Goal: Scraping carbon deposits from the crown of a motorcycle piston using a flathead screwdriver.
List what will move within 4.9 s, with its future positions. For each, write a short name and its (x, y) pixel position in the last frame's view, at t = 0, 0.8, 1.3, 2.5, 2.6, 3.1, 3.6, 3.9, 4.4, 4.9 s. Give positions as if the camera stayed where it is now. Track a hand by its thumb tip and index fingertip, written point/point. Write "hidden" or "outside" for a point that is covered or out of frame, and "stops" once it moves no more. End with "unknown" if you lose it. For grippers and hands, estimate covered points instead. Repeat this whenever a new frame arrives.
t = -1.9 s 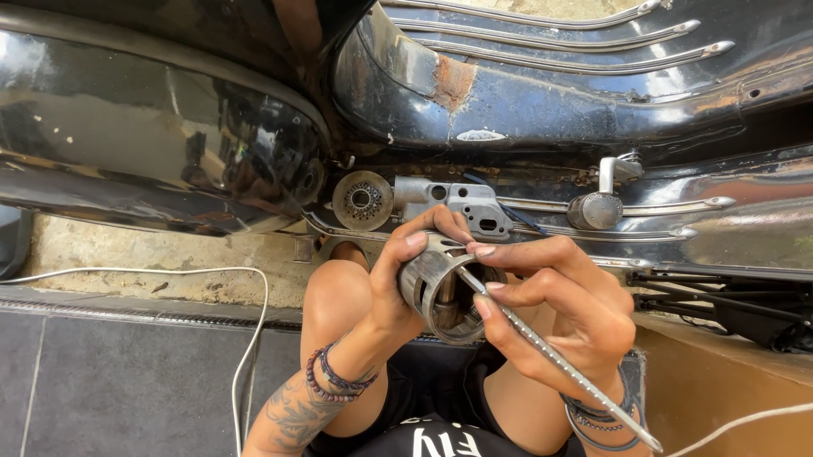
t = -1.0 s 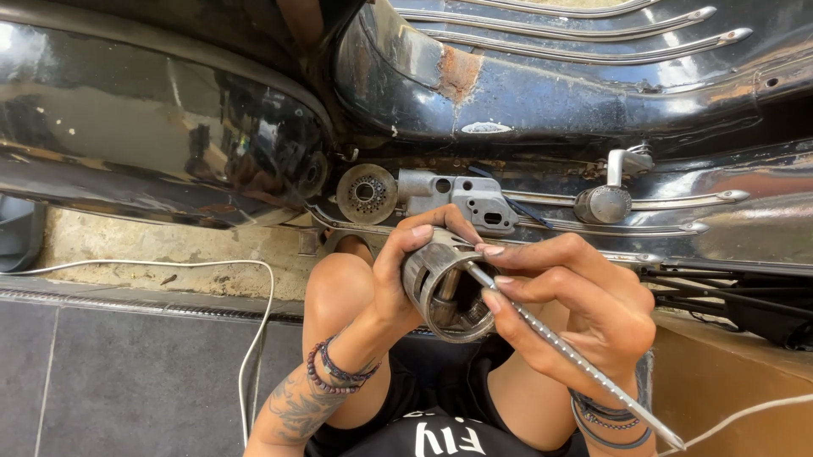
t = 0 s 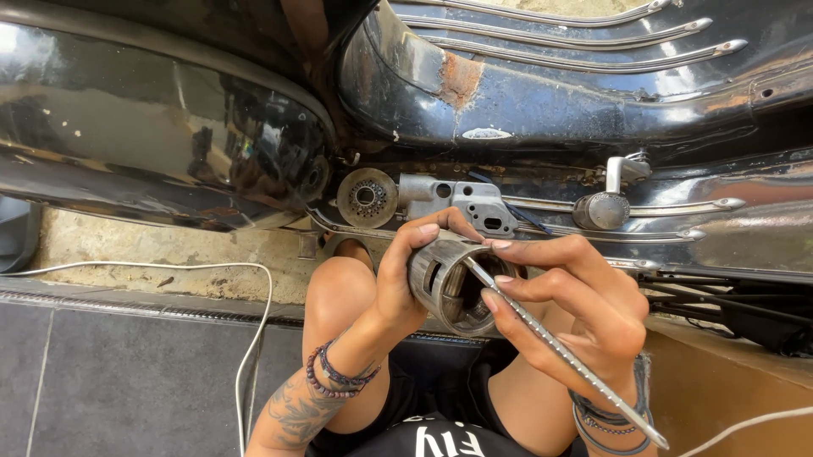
silver metal piston: (457, 283) (459, 281) (458, 285) (455, 277) (452, 277) (451, 278) (453, 278) (453, 281) (452, 278) (436, 209)
long metal flathead screwdriver: (565, 353) (558, 354) (581, 363) (566, 360) (560, 360) (565, 355) (568, 357) (574, 359) (566, 359) (622, 303)
left hand: (437, 228)/(473, 246) (436, 225)/(467, 245) (434, 230)/(469, 248) (426, 231)/(463, 245) (426, 231)/(463, 245) (425, 230)/(463, 244) (426, 231)/(460, 244) (427, 235)/(462, 248) (423, 235)/(461, 245) (397, 192)/(444, 177)
right hand: (490, 288)/(507, 291) (484, 286)/(500, 292) (494, 294)/(510, 301) (484, 295)/(495, 296) (486, 287)/(502, 295) (489, 286)/(506, 295) (490, 289)/(507, 297) (492, 287)/(510, 296) (492, 292)/(507, 302) (585, 237)/(592, 244)

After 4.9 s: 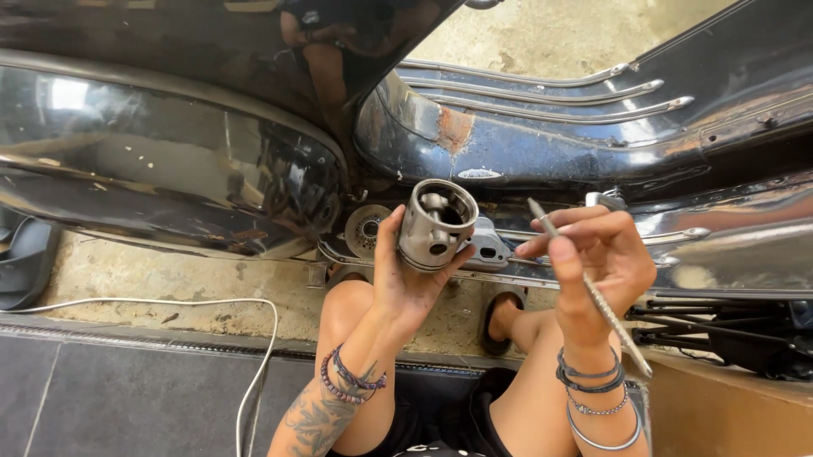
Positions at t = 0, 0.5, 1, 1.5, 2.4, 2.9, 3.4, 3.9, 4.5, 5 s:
silver metal piston: (436, 226) (473, 285) (497, 291) (471, 292) (460, 293) stops
long metal flathead screwdriver: (589, 287) (615, 313) (609, 373) (542, 372) (540, 365) (553, 367) (556, 366) (559, 369) stops
left hand: (403, 210)/(442, 200) (434, 261)/(484, 241) (467, 266)/(514, 248) (445, 250)/(493, 260) (435, 251)/(481, 268) (441, 254)/(483, 266) stops
right hand: (556, 235)/(563, 243) (564, 271)/(580, 249) (572, 357)/(551, 341) (492, 343)/(481, 324) (484, 328)/(470, 321) (490, 330)/(478, 325) (486, 331)/(470, 321) stops

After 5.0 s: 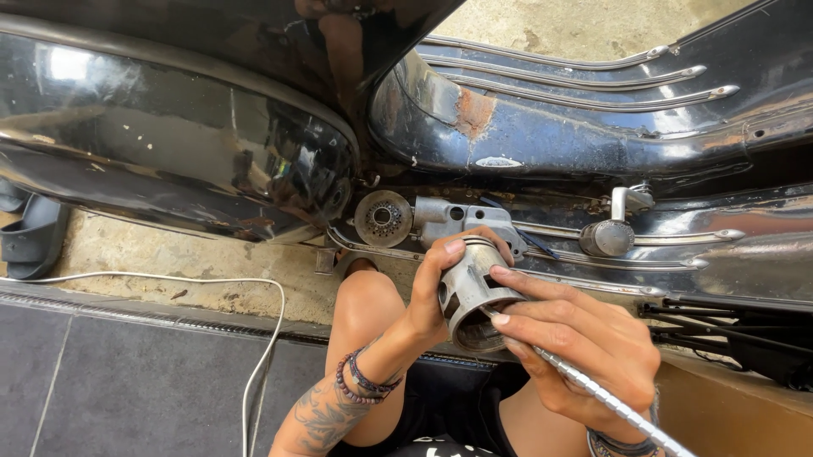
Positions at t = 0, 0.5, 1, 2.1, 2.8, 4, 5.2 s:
silver metal piston: (480, 293) (484, 294) (484, 295) (486, 291) (501, 285) (499, 291) (495, 285)
long metal flathead screwdriver: (592, 387) (596, 386) (599, 385) (581, 374) (653, 353) (650, 358) (630, 358)
left hand: (460, 244)/(504, 266) (464, 246)/(505, 266) (466, 247)/(505, 269) (469, 234)/(504, 251) (496, 263)/(514, 258) (492, 259)/(517, 262) (483, 252)/(510, 258)
right hand: (506, 334)/(493, 325) (510, 330)/(499, 324) (514, 331)/(499, 324) (501, 315)/(487, 304) (550, 314)/(532, 308) (547, 330)/(532, 317) (530, 328)/(541, 333)

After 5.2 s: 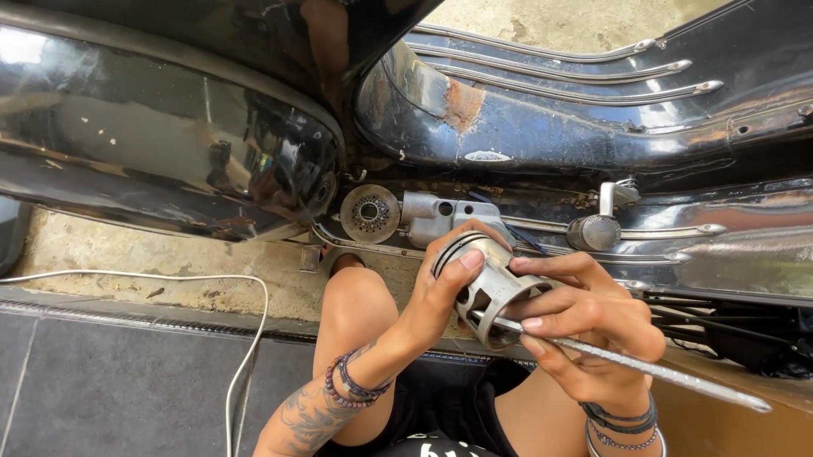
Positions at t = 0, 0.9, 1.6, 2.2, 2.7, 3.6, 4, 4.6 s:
silver metal piston: (490, 287) (490, 286) (487, 286) (489, 284) (494, 283) (464, 282) (458, 282) (472, 297)
long metal flathead screwdriver: (630, 363) (614, 354) (613, 355) (617, 354) (620, 353) (563, 239) (547, 232) (551, 230)
left hand: (479, 254)/(505, 258) (477, 252)/(505, 255) (471, 250)/(502, 256) (479, 252)/(505, 252) (484, 250)/(509, 252) (433, 230)/(489, 244) (433, 236)/(485, 246) (447, 240)/(500, 250)
right hand: (528, 332)/(538, 336) (523, 332)/(528, 327) (519, 326)/(529, 328) (522, 329)/(531, 330) (527, 330)/(530, 327) (555, 261)/(570, 249) (551, 243)/(554, 228) (525, 238)/(530, 234)

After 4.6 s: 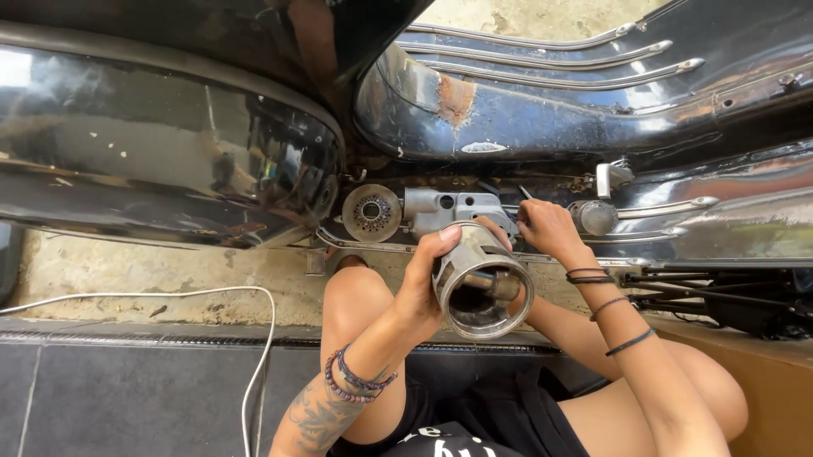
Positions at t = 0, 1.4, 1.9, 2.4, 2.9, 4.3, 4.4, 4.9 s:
silver metal piston: (480, 282) (460, 231) (457, 236) (470, 243) (481, 245) (433, 214) (433, 219) (421, 228)
small dark blue brush: (504, 206) (535, 288) (546, 284) (554, 289) (564, 296) (491, 208) (497, 197) (523, 180)
left hand: (452, 229)/(503, 235) (457, 268)/(419, 216) (455, 269)/(425, 206) (475, 279)/(441, 212) (484, 279)/(458, 213) (451, 248)/(416, 177) (451, 252)/(417, 180) (429, 255)/(411, 192)
right hand: (522, 226)/(526, 222) (538, 296)/(551, 286) (561, 294)/(567, 278) (566, 297)/(567, 284) (578, 304)/(572, 287) (485, 212)/(483, 210) (491, 203)/(489, 202) (543, 224)/(543, 202)

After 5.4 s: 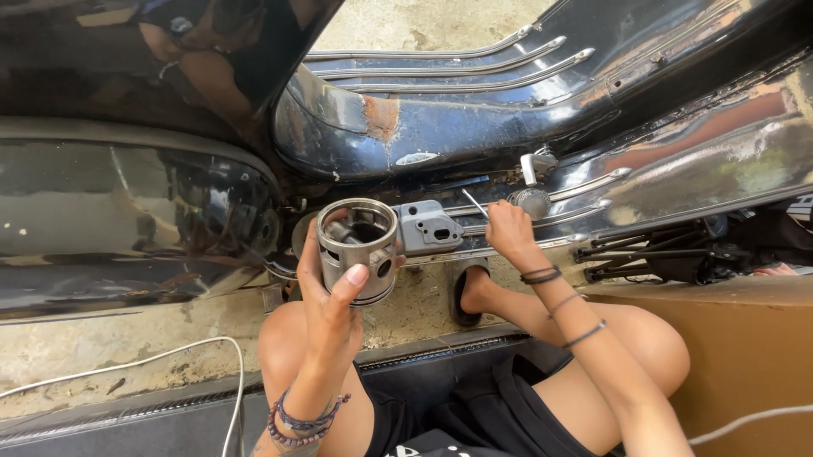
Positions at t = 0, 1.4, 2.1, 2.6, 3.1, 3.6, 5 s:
silver metal piston: (358, 250) (410, 281) (406, 279) (420, 281) (438, 302) (445, 310) (445, 314)
long metal flathead screwdriver: (493, 218) (573, 250) (537, 248) (552, 253) (561, 252) (546, 260) (589, 272)
left hand: (375, 264)/(343, 208) (417, 324)/(411, 239) (407, 316)/(407, 239) (422, 303)/(431, 244) (438, 337)/(465, 267) (458, 329)/(479, 280) (459, 352)/(476, 276)
right hand: (491, 224)/(495, 217) (549, 267)/(528, 270) (527, 261)/(511, 268) (538, 272)/(522, 274) (577, 264)/(549, 264) (530, 285)/(508, 300) (630, 276)/(604, 261)

